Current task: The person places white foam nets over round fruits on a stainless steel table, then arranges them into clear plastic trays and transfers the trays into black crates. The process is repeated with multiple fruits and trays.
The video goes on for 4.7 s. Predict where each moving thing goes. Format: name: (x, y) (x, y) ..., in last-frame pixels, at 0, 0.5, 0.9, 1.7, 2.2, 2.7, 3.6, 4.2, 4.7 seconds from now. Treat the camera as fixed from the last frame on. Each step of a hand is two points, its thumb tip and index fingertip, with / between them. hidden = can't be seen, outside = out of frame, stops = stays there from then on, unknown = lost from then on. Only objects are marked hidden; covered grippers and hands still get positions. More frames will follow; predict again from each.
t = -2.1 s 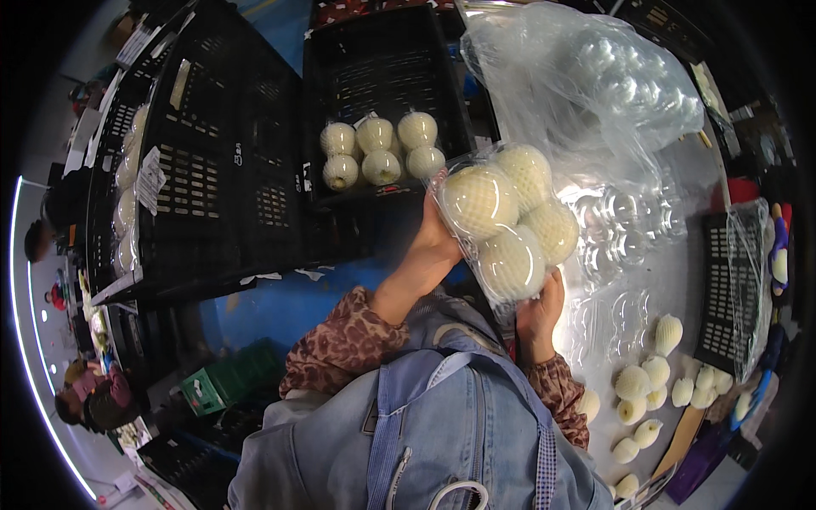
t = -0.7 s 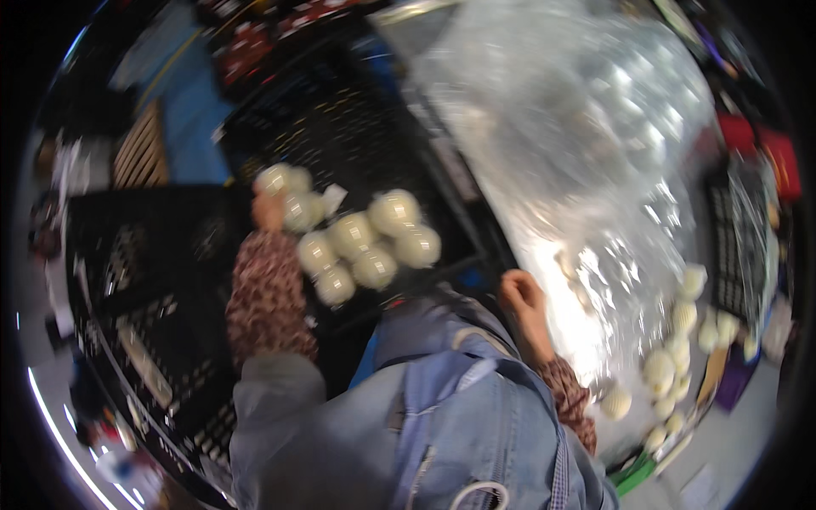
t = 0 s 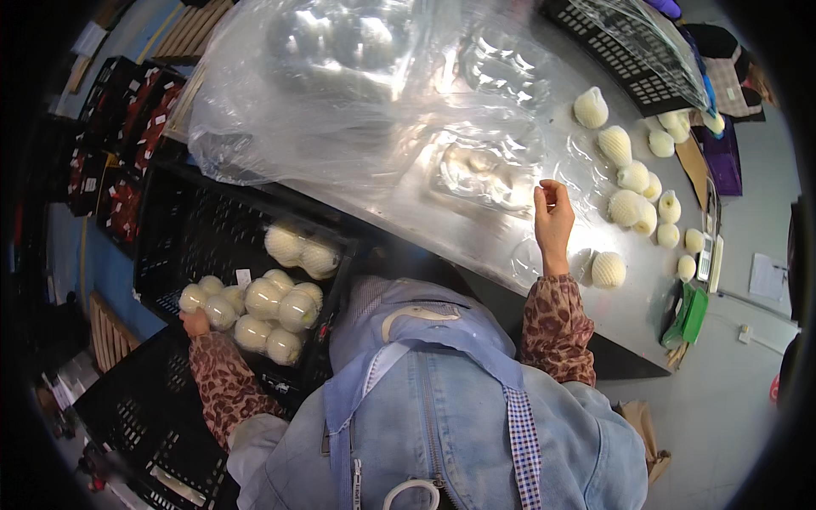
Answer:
yellow pear in white foam net: (608, 269) (608, 269) (602, 266) (626, 278) (609, 287) (612, 319) (605, 275) (627, 284) (617, 294)
left hand: (197, 305)/(182, 310) (183, 261)/(161, 258) (483, 273)/(484, 239) (635, 287)/(612, 247) (600, 284)/(601, 264) (620, 345)/(613, 270) (589, 271)/(600, 258) (609, 286)/(592, 249) (605, 287)/(591, 273)
right hand: (538, 190)/(541, 185) (593, 259)/(600, 258) (587, 267)/(620, 270) (623, 305)/(653, 265) (630, 266)/(618, 261) (617, 269)/(610, 271) (614, 264)/(604, 262) (621, 295)/(627, 282) (590, 313)/(621, 270)

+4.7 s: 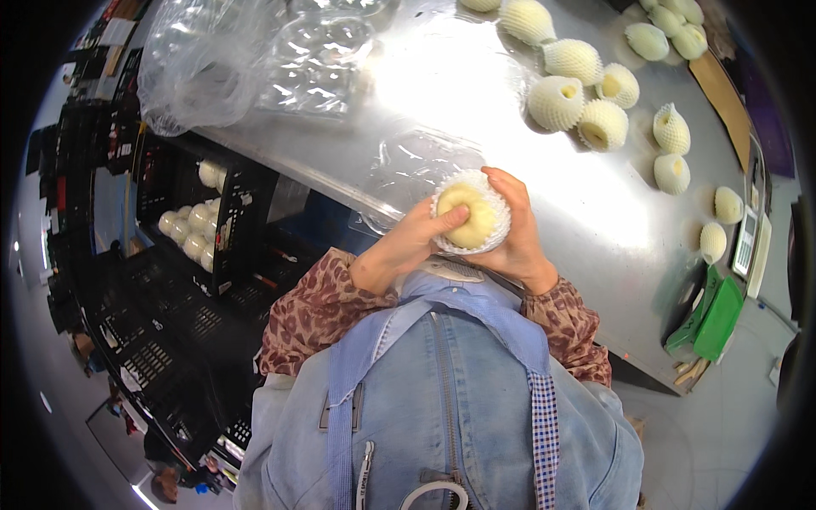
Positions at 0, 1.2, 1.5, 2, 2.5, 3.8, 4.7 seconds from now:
yellow pear in white foam net: (469, 213) (401, 185) stops
yellow pear in white foam net: (556, 102) (556, 102) (545, 93) (541, 135) (475, 165) (449, 251) (471, 194)
clear plastic clamshell tray: (414, 176) (434, 173) (445, 167) stops
left hand: (464, 204)/(472, 191) (368, 203)/(372, 203) (357, 194)/(353, 188) (427, 180)/(397, 123) (488, 182)/(459, 128) (451, 215)/(464, 169) (479, 198)/(460, 148)
right hand: (455, 249)/(489, 175) (442, 167)/(477, 103) (528, 114)/(550, 69) (583, 129)/(547, 93) (511, 165)/(526, 146) (508, 164)/(489, 166) (497, 204)/(512, 168)

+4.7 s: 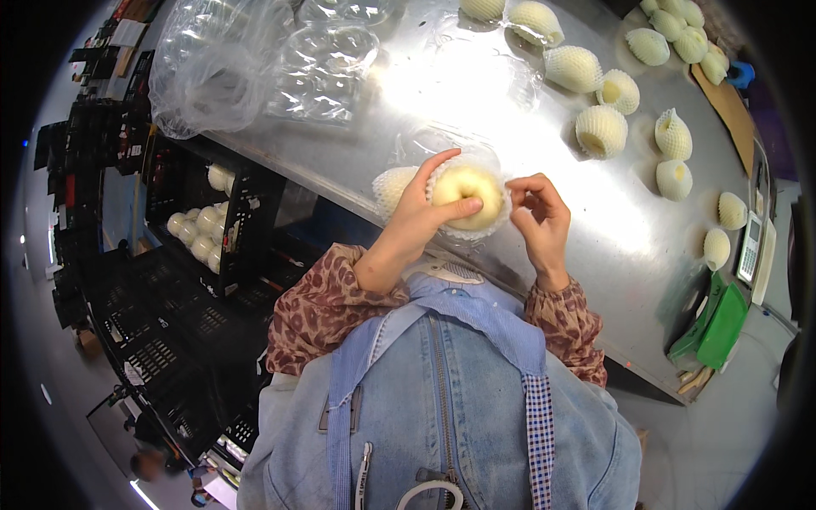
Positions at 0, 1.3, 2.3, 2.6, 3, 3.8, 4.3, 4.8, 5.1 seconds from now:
yellow pear in white foam net: (467, 199) (501, 196) (494, 156) (496, 156) (488, 143) stops
yellow pear in white foam net: (618, 92) (618, 92) (618, 92) (618, 92) (618, 92) (556, 172) (516, 193) (518, 191) (510, 176)
left hand: (477, 204)/(460, 155) (492, 237)/(493, 166) (492, 183)/(484, 120) (494, 194)/(482, 124) (497, 203)/(480, 125) (516, 143)/(527, 146) (483, 154)/(519, 157) (525, 240)/(506, 147) (518, 212)/(492, 143)
right hand: (495, 209)/(511, 174) (503, 198)/(506, 155) (533, 197)/(545, 167) (551, 184)/(569, 164) (592, 121)/(637, 124) (553, 216)/(584, 144) (523, 242)/(558, 166) (522, 221)/(543, 162) (532, 203)/(550, 169)

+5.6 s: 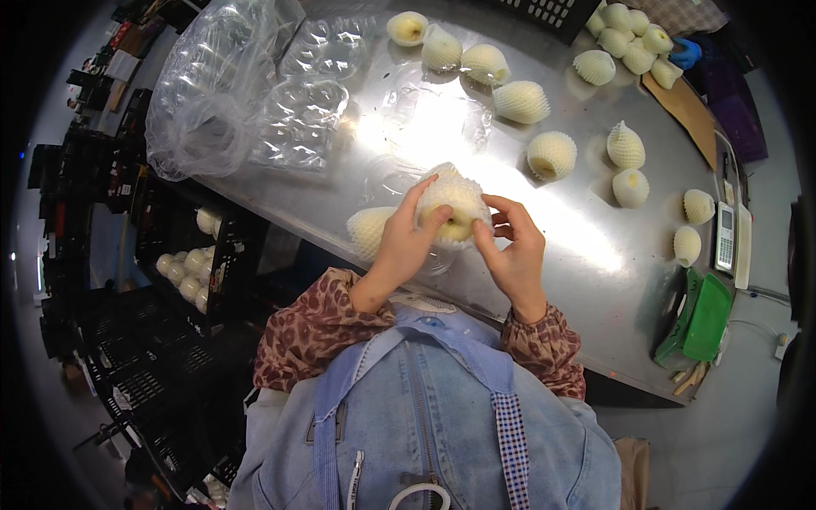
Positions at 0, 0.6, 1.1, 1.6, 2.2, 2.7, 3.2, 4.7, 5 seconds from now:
yellow pear in white foam net: (453, 209) (436, 221) (424, 212) (446, 218) (467, 250) (447, 216) (400, 227) (388, 181) (389, 181)
left hand: (450, 215)/(434, 182) (400, 208)/(429, 187) (381, 192)/(432, 180) (436, 208)/(432, 184) (470, 292)/(452, 181) (456, 255)/(425, 166) (404, 219)/(418, 200) (383, 214)/(385, 218) (384, 214)/(384, 217)
right hand: (479, 221)/(485, 198) (503, 207)/(482, 198) (497, 206)/(481, 202) (493, 207)/(481, 205) (491, 213)/(484, 208) (483, 225)/(490, 220) (392, 276)/(431, 188) (392, 199)/(412, 158) (390, 203)/(409, 156)

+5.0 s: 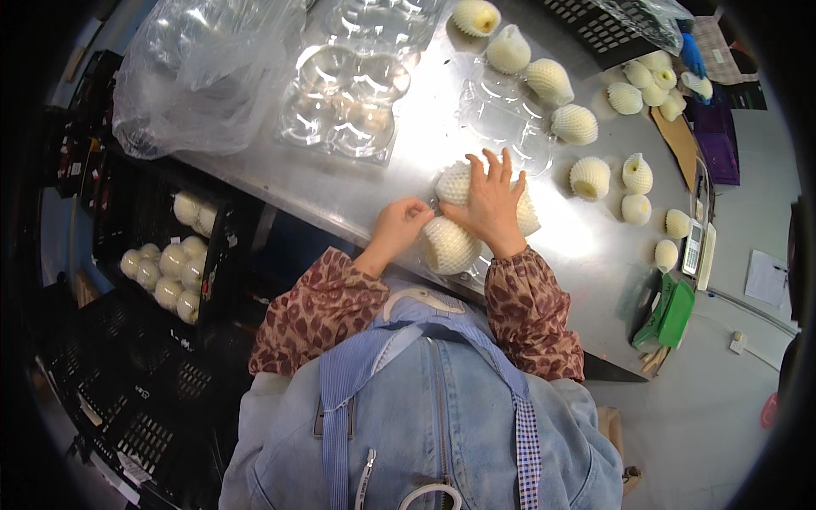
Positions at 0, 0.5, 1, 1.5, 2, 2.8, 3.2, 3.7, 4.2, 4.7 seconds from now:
yellow pear in white foam net: (548, 80) (548, 80) (554, 71) (542, 198) (518, 214) (488, 231) (528, 274) (520, 247) (511, 232) (534, 256)
left hand: (429, 213)/(426, 215) (422, 215)/(420, 217) (398, 219)/(392, 216) (531, 186)/(517, 159) (523, 244)/(499, 175) (469, 231)/(492, 202) (540, 316)/(520, 217) (536, 272)/(519, 211) (516, 247)/(497, 188) (531, 279)/(528, 213)
right hand: (445, 205)/(472, 159) (543, 109)/(577, 86) (540, 71)/(565, 59) (513, 240)/(581, 175) (549, 228)/(557, 211) (537, 212)/(526, 211) (519, 219)/(507, 213) (531, 212)/(525, 213) (558, 235)/(555, 219) (557, 238)/(516, 224)

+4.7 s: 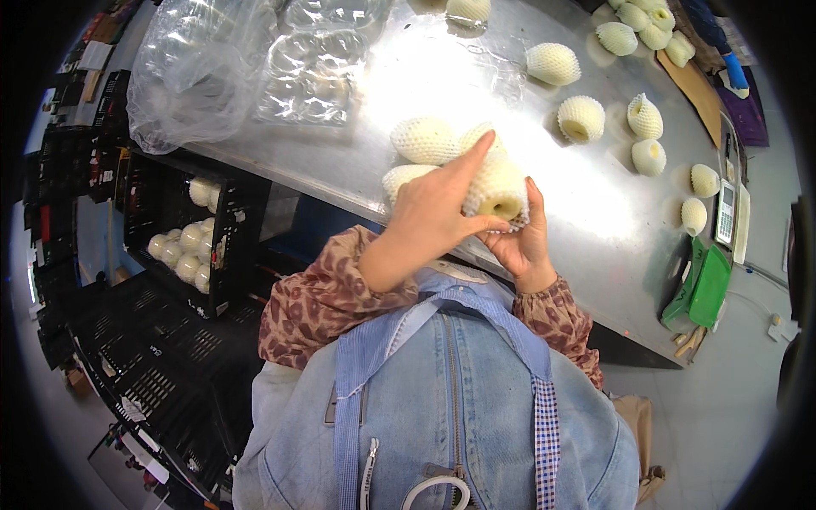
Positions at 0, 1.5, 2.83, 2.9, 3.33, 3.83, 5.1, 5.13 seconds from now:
yellow pear in white foam net: (403, 182) (425, 190) (422, 178) stops
yellow pear in white foam net: (479, 142) (479, 142) (507, 160) (506, 159) (486, 142) stops
yellow pear in white foam net: (497, 195) (465, 204) (481, 204) stops
clear plastic clamshell tray: (446, 172) (446, 172) (448, 179) (444, 179) (454, 171) (447, 175) (462, 161) (462, 160)
left hand: (493, 220)/(479, 145) (437, 211)/(435, 157) (488, 179)/(495, 136) (490, 177)/(496, 134) (339, 136)/(343, 125) (380, 207)/(380, 195) (401, 193)/(401, 191) (400, 191)/(402, 192)
right hand: (531, 176)/(488, 168) (455, 224)/(480, 180) (517, 111)/(524, 109) (511, 97)/(515, 95) (514, 149)/(520, 131) (513, 225)/(511, 198) (499, 225)/(497, 225) (500, 226)/(497, 225)

